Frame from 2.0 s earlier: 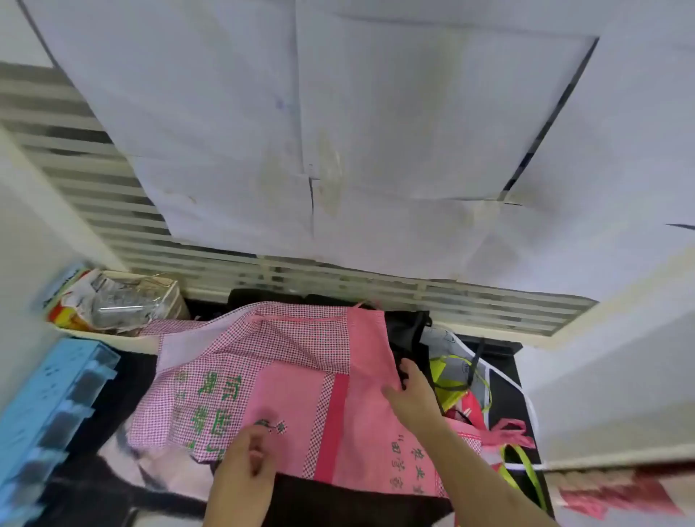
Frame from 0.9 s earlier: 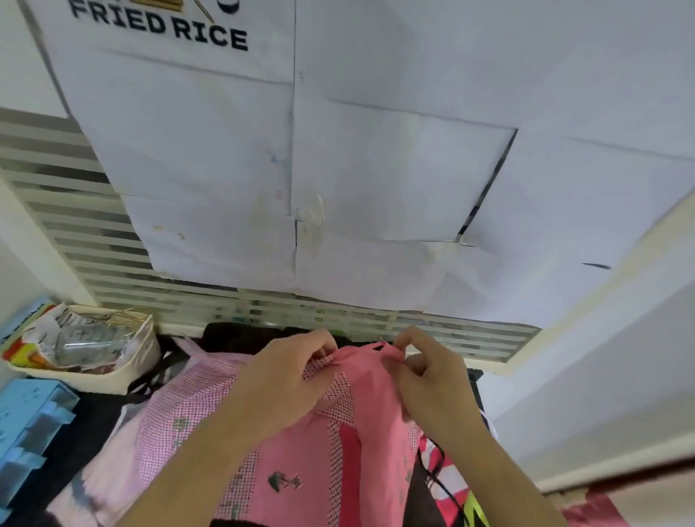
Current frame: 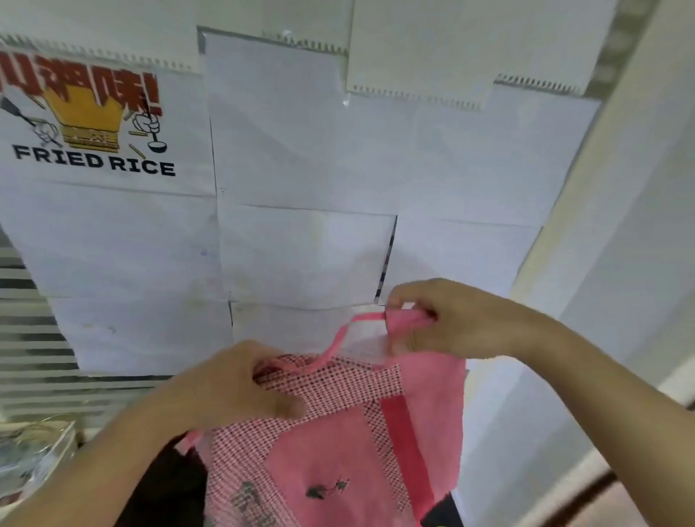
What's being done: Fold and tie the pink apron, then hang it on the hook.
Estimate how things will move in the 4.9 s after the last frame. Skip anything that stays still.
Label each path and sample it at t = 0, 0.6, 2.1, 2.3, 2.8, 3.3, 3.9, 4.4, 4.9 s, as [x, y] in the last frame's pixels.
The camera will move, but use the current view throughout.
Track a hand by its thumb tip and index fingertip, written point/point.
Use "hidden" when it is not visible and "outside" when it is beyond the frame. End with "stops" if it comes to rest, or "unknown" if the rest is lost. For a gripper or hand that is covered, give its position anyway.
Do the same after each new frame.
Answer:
pink checkered apron: [331, 446] [314, 441] [295, 430] [311, 385] [277, 396] [285, 377] [306, 376] [289, 431] [275, 474]
left hand: [317, 406]/[297, 405] [235, 307]/[227, 312] [186, 457]/[164, 448] [317, 494]/[327, 498] [258, 299]/[283, 313] [284, 308]/[269, 250] [210, 354]/[201, 354] unknown
right hand: [388, 342]/[406, 337] [448, 311]/[443, 327] [415, 280]/[410, 299] [321, 253]/[307, 258] [214, 278]/[213, 262] [340, 282]/[301, 296] [476, 236]/[453, 245] unknown

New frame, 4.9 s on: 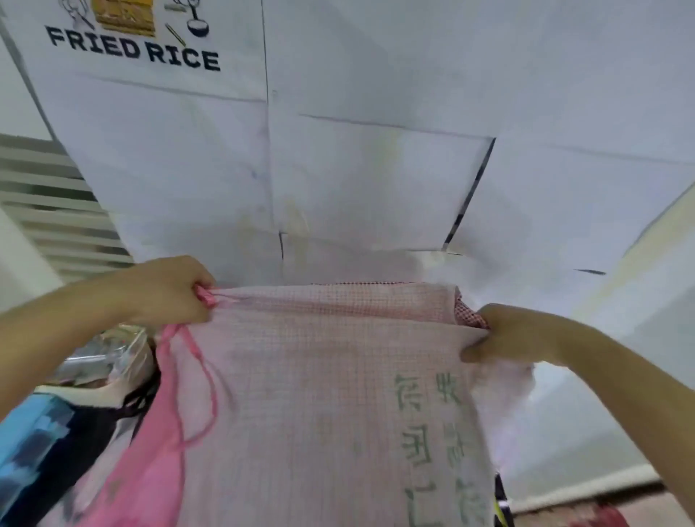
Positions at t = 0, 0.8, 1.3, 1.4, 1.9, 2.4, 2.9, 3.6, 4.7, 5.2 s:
pink checkered apron: [320, 418] [330, 462] [317, 473] [311, 472] [306, 477] [305, 466] [313, 469] [321, 464] [337, 459] [357, 416]
left hand: [202, 318]/[191, 317] [284, 405]/[292, 403] [202, 373]/[174, 344] [193, 369]/[168, 344] [248, 498]/[250, 504] outside outside [278, 506]/[285, 501] [228, 469]/[233, 466] [277, 343]/[276, 329]
right hand: [468, 362]/[477, 360] [411, 421]/[406, 384] [363, 494]/[352, 445] [365, 494]/[353, 445] [299, 372]/[298, 374] outside outside outside [502, 503]/outside [500, 407]/[494, 423]

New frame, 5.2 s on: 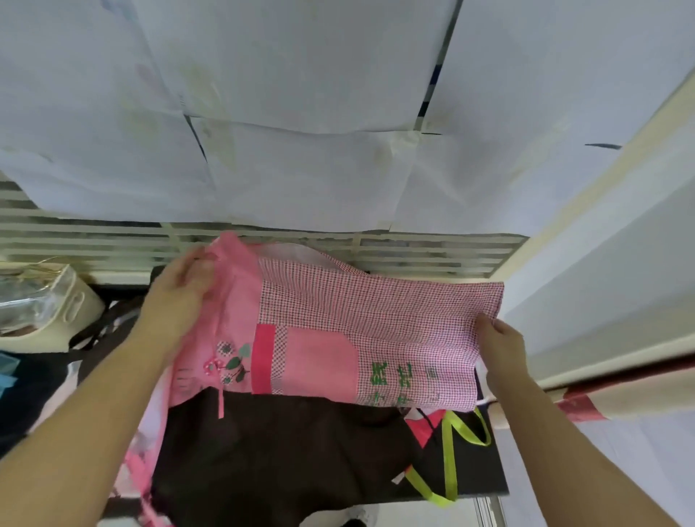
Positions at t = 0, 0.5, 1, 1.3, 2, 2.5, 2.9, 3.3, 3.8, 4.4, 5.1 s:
pink checkered apron: [326, 337] [294, 339] [266, 350] [277, 377] [297, 392] [291, 399] [295, 397] [297, 400] [306, 366] [301, 361] [297, 358]
left hand: [214, 266]/[213, 250] [197, 429]/[204, 430] [35, 385]/[43, 395] [38, 400]/[60, 388] [235, 444]/[224, 416] [232, 412]/[240, 394] [248, 372]/[249, 346] [222, 343]/[222, 345] [243, 275]/[244, 280] [237, 298]/[213, 305] [171, 225]/[182, 224]
right hand: [482, 314]/[475, 331] [394, 406]/[384, 422] [401, 391]/[399, 398] [375, 441]/[388, 462] [394, 311]/[398, 310] [411, 355]/[387, 324] [425, 348]/[408, 316] [433, 352]/[428, 349] [448, 312]/[446, 314] [361, 368]/[365, 352] [339, 420]/[333, 410]

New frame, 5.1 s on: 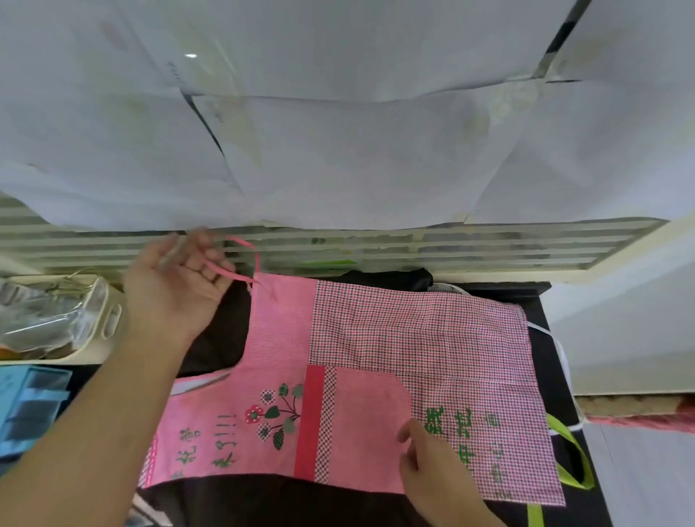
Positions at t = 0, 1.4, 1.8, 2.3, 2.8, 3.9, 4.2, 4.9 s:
pink checkered apron: [353, 391] [344, 394] [340, 388] [348, 387] [347, 423] [351, 395] stops
left hand: [192, 240]/[205, 237] [147, 412]/[155, 407] [195, 421]/[213, 381] [243, 495]/[263, 435] [197, 445]/[208, 428] [318, 417]/[324, 375] [259, 383]/[255, 361] [249, 315]/[232, 314]
right hand: [405, 456]/[397, 443] [348, 519]/[341, 489] [344, 498]/[341, 439] [450, 498]/[442, 452] [571, 475]/[554, 483] [397, 444]/[383, 405] [447, 442]/[433, 387] [440, 447]/[431, 385]

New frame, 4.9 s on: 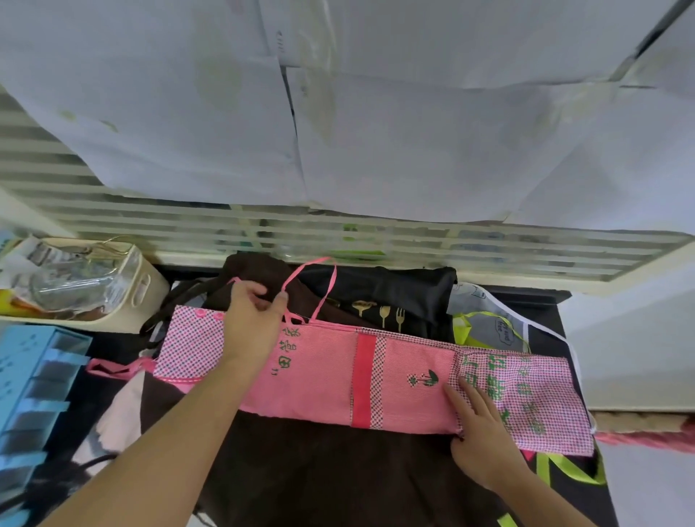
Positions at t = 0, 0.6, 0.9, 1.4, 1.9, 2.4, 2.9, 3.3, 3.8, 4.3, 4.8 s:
pink checkered apron: [375, 380] [373, 379] [371, 379] [367, 383] [368, 377] [375, 386] [373, 388] [377, 389] [377, 390] [391, 395] [309, 380]
left hand: [284, 294]/[266, 291] [295, 421]/[296, 439] [278, 481]/[254, 517] [374, 418]/[364, 373] [405, 414]/[408, 381] [441, 426]/[432, 394] [453, 427]/[432, 395] [453, 428]/[431, 394] [458, 431]/[434, 391] [479, 381]/[472, 392] [299, 370]/[306, 348]
right hand: [458, 440]/[451, 380] [459, 445]/[452, 381] [460, 443]/[452, 382] [453, 419]/[457, 381] [559, 438]/[590, 436] [600, 434]/[609, 443] [586, 443]/[593, 451] [601, 444]/[606, 447] [591, 447]/[589, 441] [549, 421]/[549, 377] [398, 457]/[405, 397]

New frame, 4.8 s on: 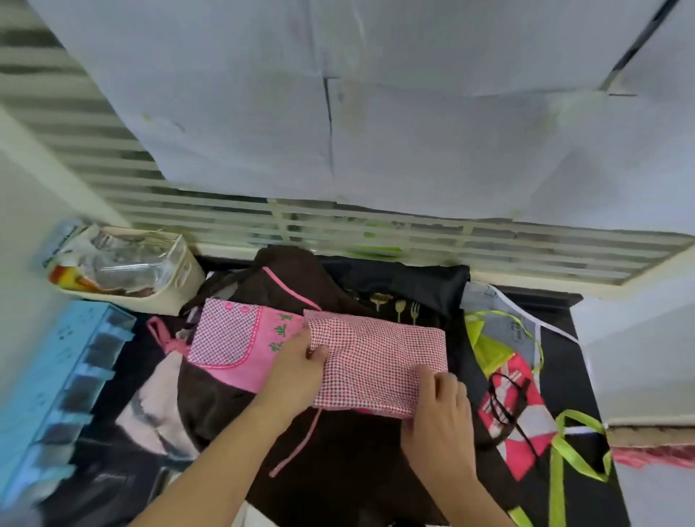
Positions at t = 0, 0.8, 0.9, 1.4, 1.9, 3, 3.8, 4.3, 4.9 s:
pink checkered apron: [331, 356] [305, 356] [302, 356] [302, 358] [305, 364] [309, 393] [318, 396] [354, 403] [311, 381]
left hand: [324, 342]/[331, 326] [237, 334]/[247, 301] [237, 335]/[244, 300] [217, 340]/[224, 315] [219, 350]/[222, 324] [335, 439]/[329, 415] [358, 474]/[348, 474] [356, 439]/[335, 378] [303, 356]/[323, 375]
right hand: [411, 432]/[419, 378] [384, 407]/[403, 387] [373, 400]/[401, 380] [391, 407]/[397, 386] [397, 414]/[399, 397] [404, 425]/[420, 410] [406, 424]/[410, 412] [444, 431]/[445, 414] [299, 429]/[299, 395]

